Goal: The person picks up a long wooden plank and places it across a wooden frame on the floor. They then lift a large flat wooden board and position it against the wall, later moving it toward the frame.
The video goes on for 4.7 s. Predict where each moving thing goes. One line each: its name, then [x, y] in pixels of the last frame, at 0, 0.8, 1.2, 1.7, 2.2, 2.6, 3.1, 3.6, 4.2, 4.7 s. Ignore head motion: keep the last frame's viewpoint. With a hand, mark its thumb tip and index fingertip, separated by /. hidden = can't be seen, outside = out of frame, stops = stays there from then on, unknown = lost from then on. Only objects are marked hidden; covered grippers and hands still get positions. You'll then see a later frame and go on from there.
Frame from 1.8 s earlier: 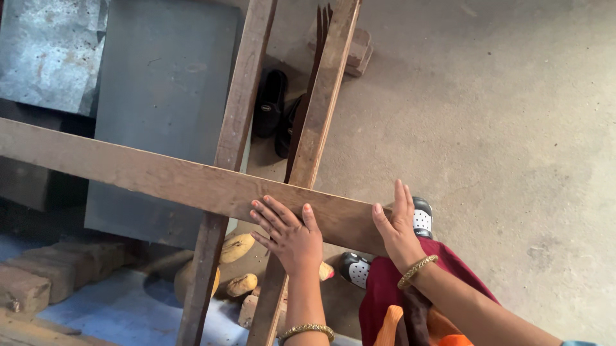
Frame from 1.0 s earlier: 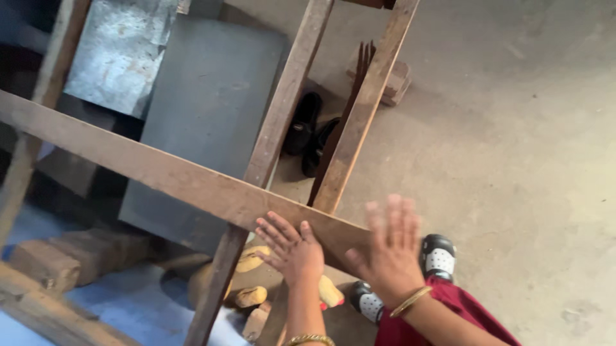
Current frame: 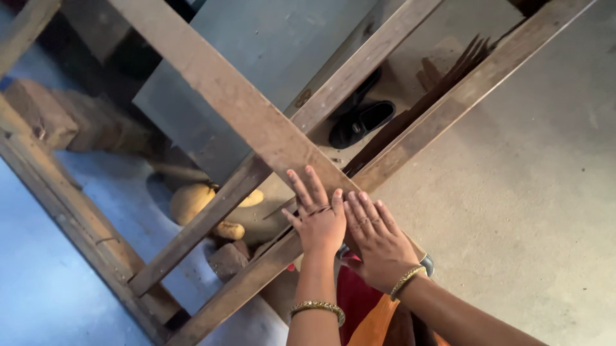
long wooden plank: [202, 69] [205, 72] [193, 64] [187, 59] [189, 55] [190, 56] [180, 49] [149, 22] outside outside
left hand: [339, 192]/[306, 168] [312, 184]/[310, 179] [285, 155]/[272, 160] [263, 127]/[245, 131] [252, 111]/[233, 116] [253, 115]/[233, 120] [251, 115]/[206, 103] [247, 114]/[206, 64] [247, 117]/[214, 68] [248, 119]/[209, 62]
right hand: [339, 260]/[348, 201] [329, 175]/[341, 163] [297, 138]/[309, 136] [274, 114]/[287, 116] [261, 98]/[272, 99] [265, 109]/[276, 103] [266, 110]/[277, 104] [262, 112]/[261, 77] [253, 112]/[234, 76] [270, 115]/[238, 78]

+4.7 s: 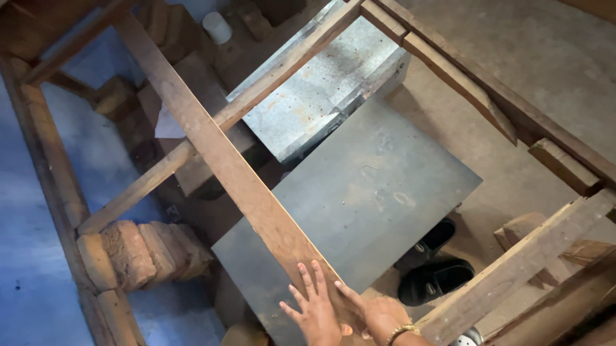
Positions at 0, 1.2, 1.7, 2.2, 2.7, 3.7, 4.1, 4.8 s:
long wooden plank: [241, 185] [290, 232] [320, 260] [355, 315] [371, 327] [370, 327] [350, 316] [312, 309]
left hand: [347, 332]/[312, 264] [374, 329]/[357, 322] outside outside outside outside outside outside
right hand: [371, 330]/[339, 282] [398, 330]/[400, 320] outside outside outside outside outside outside

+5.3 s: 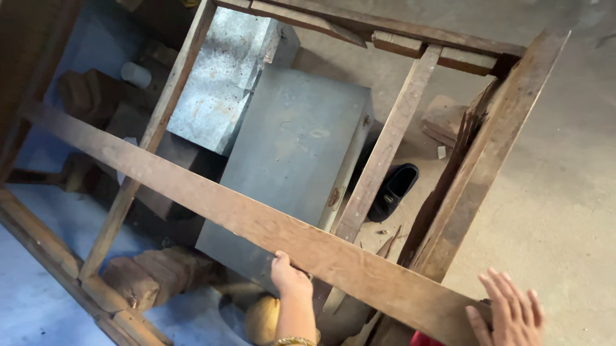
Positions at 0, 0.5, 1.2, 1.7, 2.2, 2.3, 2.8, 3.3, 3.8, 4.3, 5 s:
long wooden plank: [236, 213] [225, 206] [226, 206] [224, 203] [217, 200] [216, 198] [216, 197] [216, 196] [205, 192] [206, 190] [198, 192]
left hand: [280, 251]/[285, 245] [276, 245]/[278, 244] [323, 268]/[333, 268] [299, 250]/[311, 258] [280, 239]/[291, 245] [281, 240]/[292, 246] [290, 243]/[297, 255] [293, 244]/[300, 254] [284, 245]/[291, 254] [287, 245]/[290, 253] [307, 214]/[262, 248]
right hand: [470, 307]/[488, 275] [444, 302]/[458, 270] [394, 281]/[395, 251] [366, 256]/[376, 256] [339, 243]/[349, 243] [338, 244]/[350, 244] [336, 252]/[348, 245] [338, 239]/[344, 237] [349, 250]/[354, 242] [345, 252]/[352, 237] [254, 216]/[257, 209]

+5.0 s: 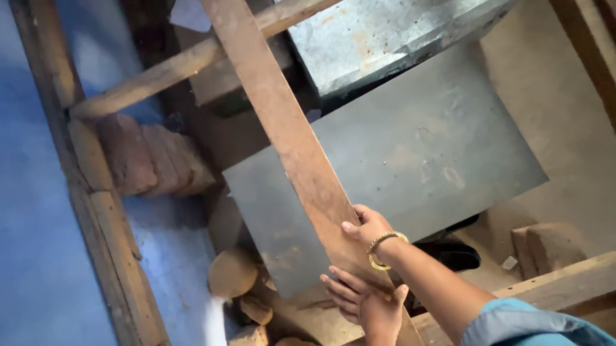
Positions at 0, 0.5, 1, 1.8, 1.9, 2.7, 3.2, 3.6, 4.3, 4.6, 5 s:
long wooden plank: [289, 133] [276, 109] [296, 91] [311, 115] [311, 114] [333, 154] [338, 161] stops
left hand: [409, 277]/[329, 267] [400, 272]/[329, 261] [403, 267]/[338, 255] [403, 280]/[345, 263] [407, 282]/[345, 265] [401, 318]/[347, 299] outside/[357, 319] outside/[357, 317] outside/[363, 322] outside/[362, 323] outside/[362, 323]
right hand: [343, 223]/[344, 211] [344, 227]/[343, 218] [360, 227]/[361, 214] [412, 279]/[396, 238] [411, 279]/[396, 239] outside/[415, 291] outside/[423, 300] outside/[426, 300] outside/[422, 293] outside/[419, 292] outside/[418, 291]

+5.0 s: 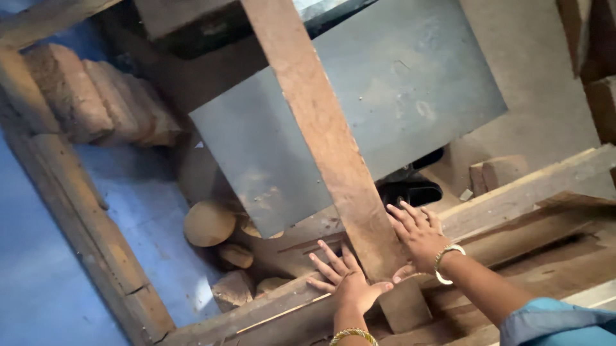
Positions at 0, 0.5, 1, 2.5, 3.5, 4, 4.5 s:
left hand: [394, 287]/[338, 245] [394, 287]/[338, 247] [396, 286]/[340, 244] outside unknown
right hand: [398, 285]/[388, 212] [396, 286]/[388, 211] [399, 284]/[392, 210] outside unknown

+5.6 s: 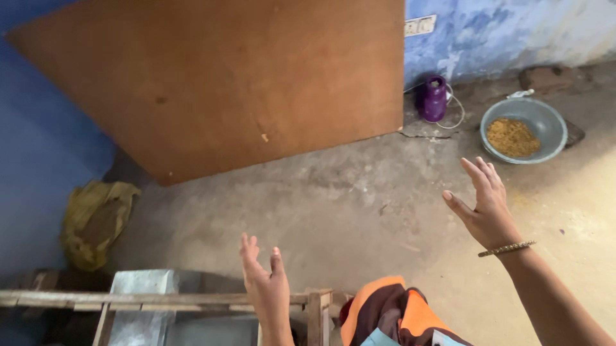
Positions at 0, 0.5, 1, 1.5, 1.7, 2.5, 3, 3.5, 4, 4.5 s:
large brown plywood board: [241, 72] [241, 72] [241, 72] [241, 72] [241, 72] [241, 72] [241, 72] [241, 72] outside outside
left hand: [274, 251]/[244, 236] [303, 155]/[280, 141] [313, 69]/[295, 56] [329, 1]/outside outside outside outside [355, 14]/[341, 1] [342, 6]/outside outside
right hand: [445, 197]/[465, 161] [452, 99]/[470, 75] [432, 1]/outside outside outside outside outside outside stops

